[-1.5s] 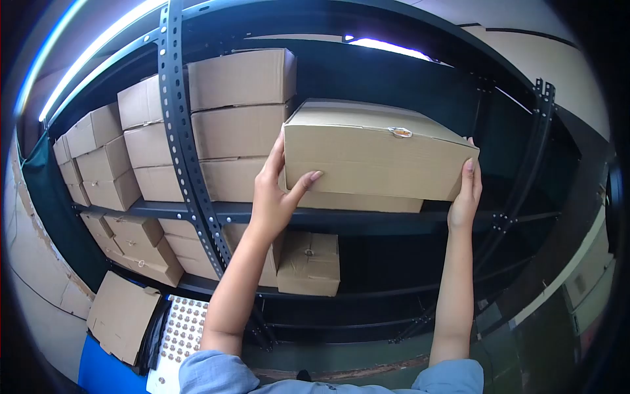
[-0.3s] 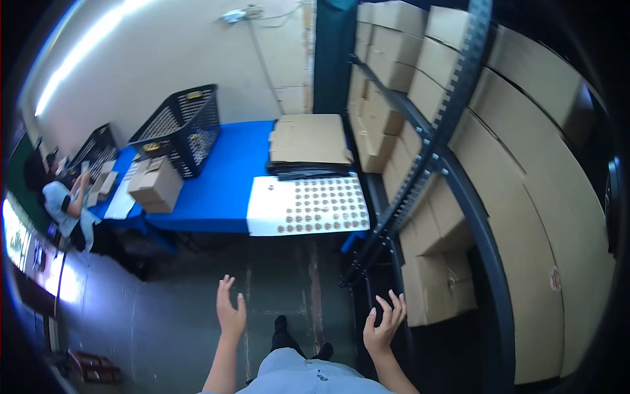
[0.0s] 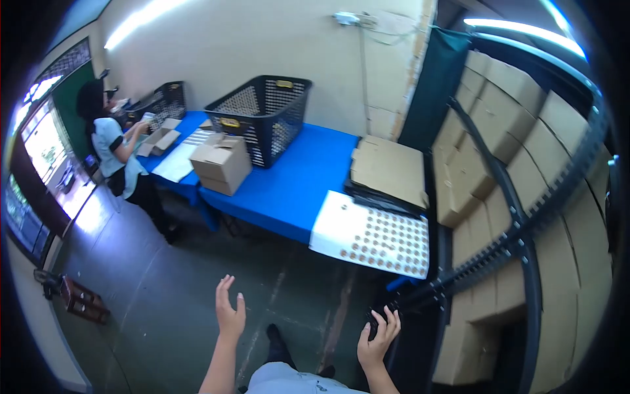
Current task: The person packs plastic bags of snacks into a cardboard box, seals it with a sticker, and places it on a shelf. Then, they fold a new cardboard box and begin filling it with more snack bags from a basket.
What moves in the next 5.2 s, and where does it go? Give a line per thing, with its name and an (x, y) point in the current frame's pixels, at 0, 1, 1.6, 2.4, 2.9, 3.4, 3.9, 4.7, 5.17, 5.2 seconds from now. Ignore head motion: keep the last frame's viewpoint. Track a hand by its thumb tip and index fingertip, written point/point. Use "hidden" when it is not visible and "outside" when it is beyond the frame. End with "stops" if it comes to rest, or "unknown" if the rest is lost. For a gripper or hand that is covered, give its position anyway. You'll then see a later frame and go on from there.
small square cardboard box: (222, 164) (222, 164) (222, 164) (222, 183) (218, 272) (227, 368) outside outside outside (487, 393)
left hand: (237, 296)/(230, 279) (181, 180)/(176, 172) (180, 164)/(179, 162) (213, 174)/(223, 182) (222, 236)/(230, 252) (249, 331)/(248, 347) (351, 344)/(374, 353) (492, 370)/(495, 370) (505, 347)/(502, 349) (505, 346)/(503, 348)
right hand: (369, 328)/(374, 315) (289, 189)/(291, 180) (251, 166)/(253, 169) (242, 185)/(239, 186) (223, 303)/(228, 292) (206, 391)/(220, 389) outside outside outside outside

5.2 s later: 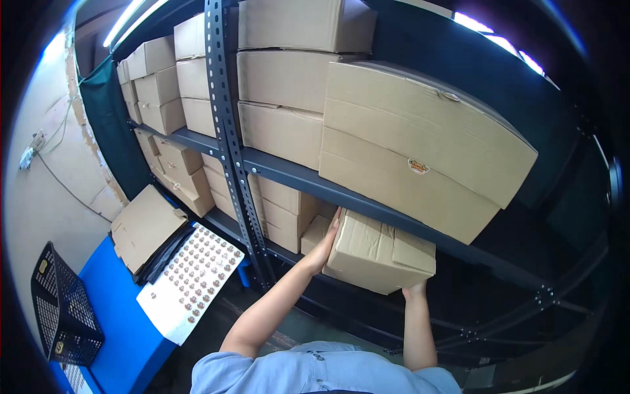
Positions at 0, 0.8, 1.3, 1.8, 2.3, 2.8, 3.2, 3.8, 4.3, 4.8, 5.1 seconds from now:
small square cardboard box: (380, 253) (351, 233) (345, 233) (340, 233) (341, 231) (342, 231) (338, 224) (338, 224) (338, 224) hidden hidden
left hand: (334, 222)/(342, 218) (312, 235)/(306, 221) (309, 229)/(298, 229) (303, 246)/(300, 243) (315, 250)/(299, 243) (317, 251)/(300, 244) (289, 266)/(277, 259) (172, 335)/(160, 331) (126, 336)/(123, 331) (133, 296)/(131, 291) (137, 289)/(135, 282)
right hand: (423, 256)/(412, 246) (395, 238)/(387, 230) unknown

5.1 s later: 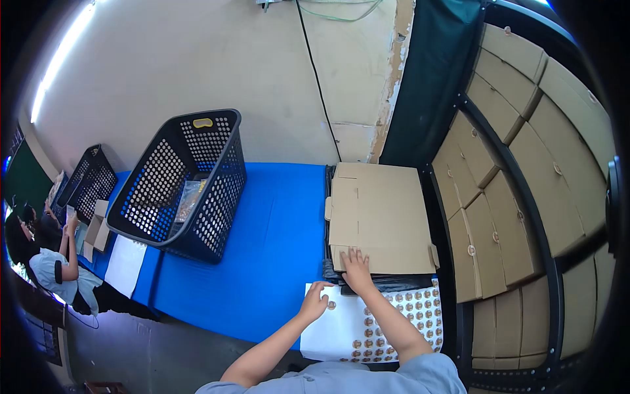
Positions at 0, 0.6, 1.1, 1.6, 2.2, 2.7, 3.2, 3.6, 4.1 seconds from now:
foldable cardboard box blank: (380, 218) (382, 210) (371, 212) (294, 269) (327, 250) (294, 276) (288, 265) (288, 260) (284, 268)
left hand: (326, 296)/(330, 286) (341, 290)/(338, 271) (306, 260)/(313, 263) (220, 275)/(242, 268) (189, 321)/(205, 299) (245, 319)/(261, 315) (253, 320)/(257, 290) (248, 314)/(252, 291) (239, 319)/(244, 319)
right hand: (347, 273)/(344, 252) (358, 254)/(361, 248) (348, 248)/(345, 243) (277, 346)/(269, 339) (268, 347)/(298, 327) (351, 333)/(335, 319) (328, 306)/(339, 292) (328, 304)/(346, 289) (326, 305)/(336, 288)

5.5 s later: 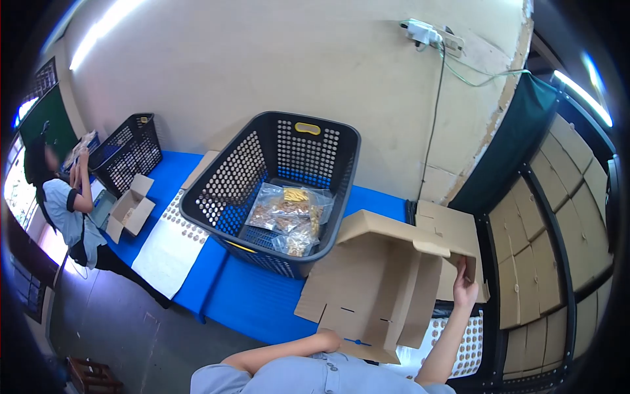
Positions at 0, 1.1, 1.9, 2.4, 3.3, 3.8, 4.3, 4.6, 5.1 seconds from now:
foldable cardboard box blank: (379, 291) (378, 263) (376, 273) (374, 274) (378, 274) (371, 277) (373, 275) (373, 274) (364, 278)
left hand: (341, 348)/(330, 345) (307, 310)/(293, 301) (316, 317)/(308, 313) (324, 310)/(330, 311) (320, 308)/(317, 303) (313, 319)/(318, 306) (316, 325)/(324, 319) (320, 326)/(325, 318) (319, 341)/(325, 325)
right hand: (475, 269)/(470, 258) (431, 252)/(437, 240) (426, 318)/(427, 316) (358, 343)/(368, 317) (357, 345)/(364, 339) (350, 346)/(355, 339) (359, 335)/(365, 332) (438, 319)/(439, 319) (399, 328)/(403, 325)

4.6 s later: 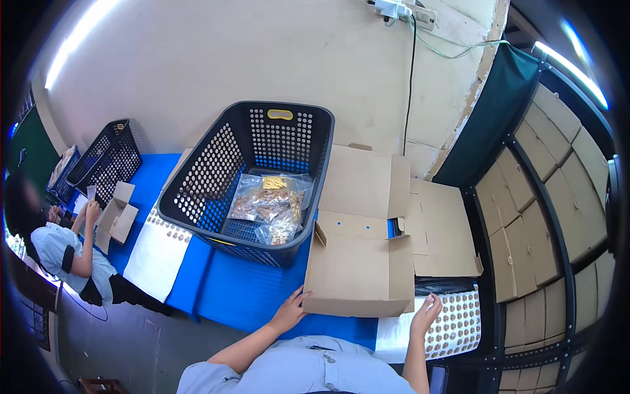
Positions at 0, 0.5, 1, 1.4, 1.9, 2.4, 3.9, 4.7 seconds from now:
foldable cardboard box blank: (358, 256) (349, 261) (350, 262) (348, 262) (346, 263) (350, 266) (365, 239) (365, 239)
black basket with yellow handles: (250, 182) (250, 182) (250, 182) (250, 182) (250, 182) (250, 182) (242, 206) (236, 205)
bunch of yellow stick and brown snack bags: (272, 187) (272, 187) (272, 187) (272, 187) (272, 187) (272, 187) (251, 198) (229, 183)
left hand: (310, 314)/(314, 304) (310, 329)/(315, 312) (307, 313)/(309, 299) (320, 325)/(322, 321) (299, 285)/(296, 272) (310, 294)/(300, 272) (253, 249)/(253, 230) (215, 190)/(214, 169)
right hand: (430, 297)/(432, 297) (391, 309)/(396, 305) (355, 327)/(358, 311) (359, 328)/(356, 324) (402, 284)/(405, 280) (386, 295)/(391, 281) (284, 297)/(273, 283) (282, 288)/(279, 267)

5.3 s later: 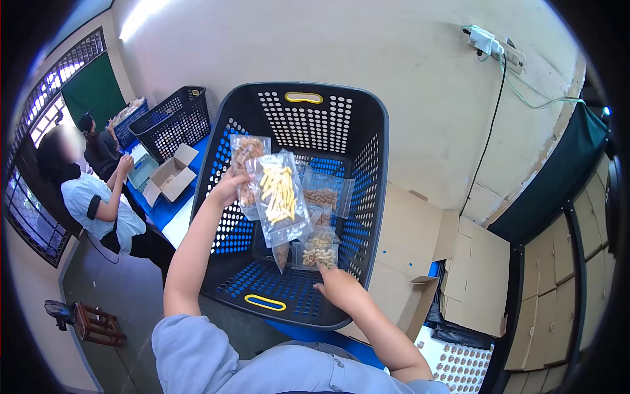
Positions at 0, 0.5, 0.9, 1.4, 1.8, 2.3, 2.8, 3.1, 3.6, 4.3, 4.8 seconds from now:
black basket with yellow handles: (293, 202) (293, 203) (291, 206) (292, 206) (288, 205) (303, 198) (307, 196) (299, 199) (291, 206) stops
bunch of yellow stick and brown snack bags: (274, 192) (279, 233) (280, 248) stops
clear bag of yellow sticks: hidden (279, 189) (279, 189) (279, 189) (278, 190) (298, 187) (298, 187) (298, 187) (298, 187) (283, 210) (275, 219)
clear bag of brown nuts: hidden hidden (303, 220) (303, 220) (303, 220) (330, 191) (320, 190) (320, 190) hidden hidden hidden
clear bag of pale snacks: (318, 251) (318, 251) (318, 251) (318, 251) (318, 251) (318, 251) (331, 246) (330, 248) (326, 227) (323, 209) (323, 209)
left hand: (252, 178)/(253, 164) (264, 214)/(267, 199) (268, 230)/(270, 208) (298, 248)/(323, 213) (270, 243)/(288, 213) (309, 206)/(322, 199) (316, 261)/(317, 229) (316, 265)/(318, 233) (325, 230)/(324, 219) (283, 244)/(283, 227) (212, 226)/(184, 191)
right hand: (318, 287)/(323, 269) (322, 280)/(330, 267) (321, 285)/(327, 270) (327, 286)/(335, 272) (327, 276)/(337, 267) (324, 281)/(335, 272) (330, 274)/(341, 265) (326, 280)/(335, 269) (323, 289)/(333, 277) (325, 281)/(335, 269) (326, 280)/(337, 272)

